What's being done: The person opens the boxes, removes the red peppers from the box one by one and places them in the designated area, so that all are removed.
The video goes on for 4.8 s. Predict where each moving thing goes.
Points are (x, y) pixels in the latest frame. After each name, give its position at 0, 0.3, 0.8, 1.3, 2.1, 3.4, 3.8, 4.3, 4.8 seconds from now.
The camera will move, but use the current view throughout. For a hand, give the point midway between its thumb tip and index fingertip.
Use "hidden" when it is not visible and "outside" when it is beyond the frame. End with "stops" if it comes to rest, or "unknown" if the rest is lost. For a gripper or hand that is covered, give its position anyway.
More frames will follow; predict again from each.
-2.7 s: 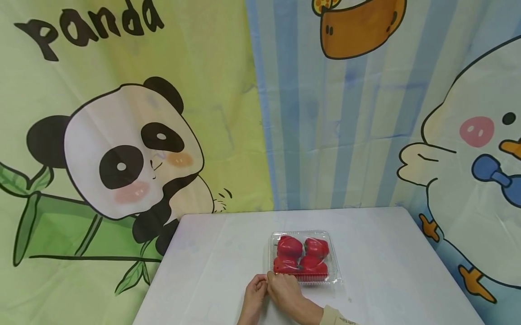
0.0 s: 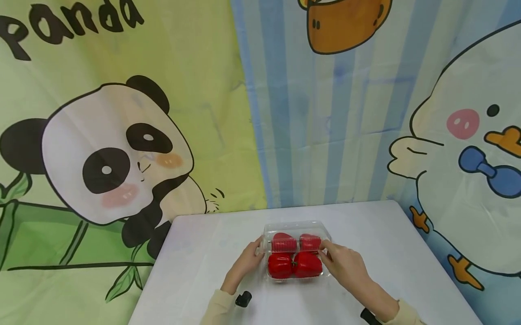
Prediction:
right hand: (318, 257) (325, 250) (328, 231) (323, 212) (321, 220) (320, 225) (320, 227) stops

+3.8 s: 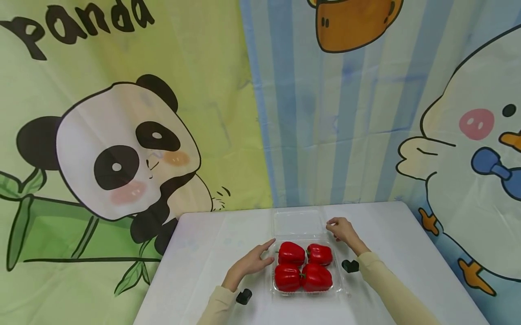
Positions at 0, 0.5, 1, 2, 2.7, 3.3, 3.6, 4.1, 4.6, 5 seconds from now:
right hand: (326, 227) (328, 227) (330, 229) (325, 233) (323, 239) (317, 249) (315, 255) (315, 261) stops

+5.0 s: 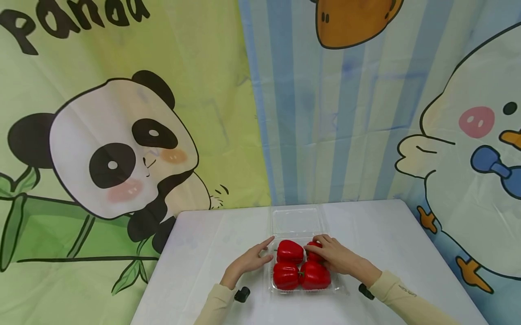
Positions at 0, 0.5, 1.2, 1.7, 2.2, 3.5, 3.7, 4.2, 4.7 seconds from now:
red bell pepper: (317, 252) (318, 251) (318, 251) (318, 250) (319, 248) (331, 234) (333, 230) (336, 224) (339, 220)
right hand: (312, 259) (312, 259) (312, 257) (313, 255) (315, 253) (328, 237) (330, 233) (333, 226) (336, 221)

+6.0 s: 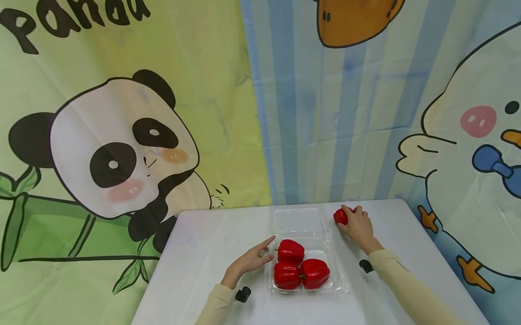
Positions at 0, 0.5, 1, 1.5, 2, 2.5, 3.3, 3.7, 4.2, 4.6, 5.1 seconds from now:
right hand: (340, 217) (340, 216) (341, 216) (342, 216) (342, 216) (342, 217) (335, 224) (331, 225) (324, 227) (320, 232) (314, 249)

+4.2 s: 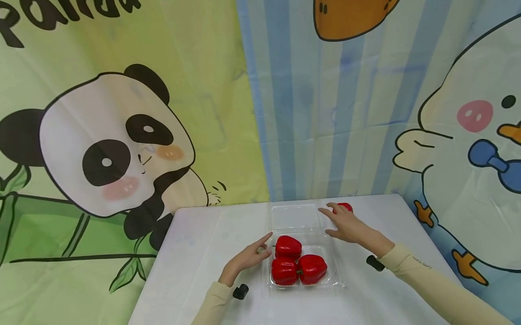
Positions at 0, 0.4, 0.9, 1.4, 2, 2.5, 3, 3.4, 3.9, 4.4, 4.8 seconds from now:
red bell pepper: (312, 269) (312, 269) (312, 269) (312, 269) (312, 270) (313, 270) (313, 270) (313, 269) (313, 266) (314, 261) (315, 258)
right hand: (322, 223) (317, 228) (311, 245) (308, 269) (307, 279) (308, 281) (308, 280) (307, 279) (307, 275) (309, 270) (310, 266)

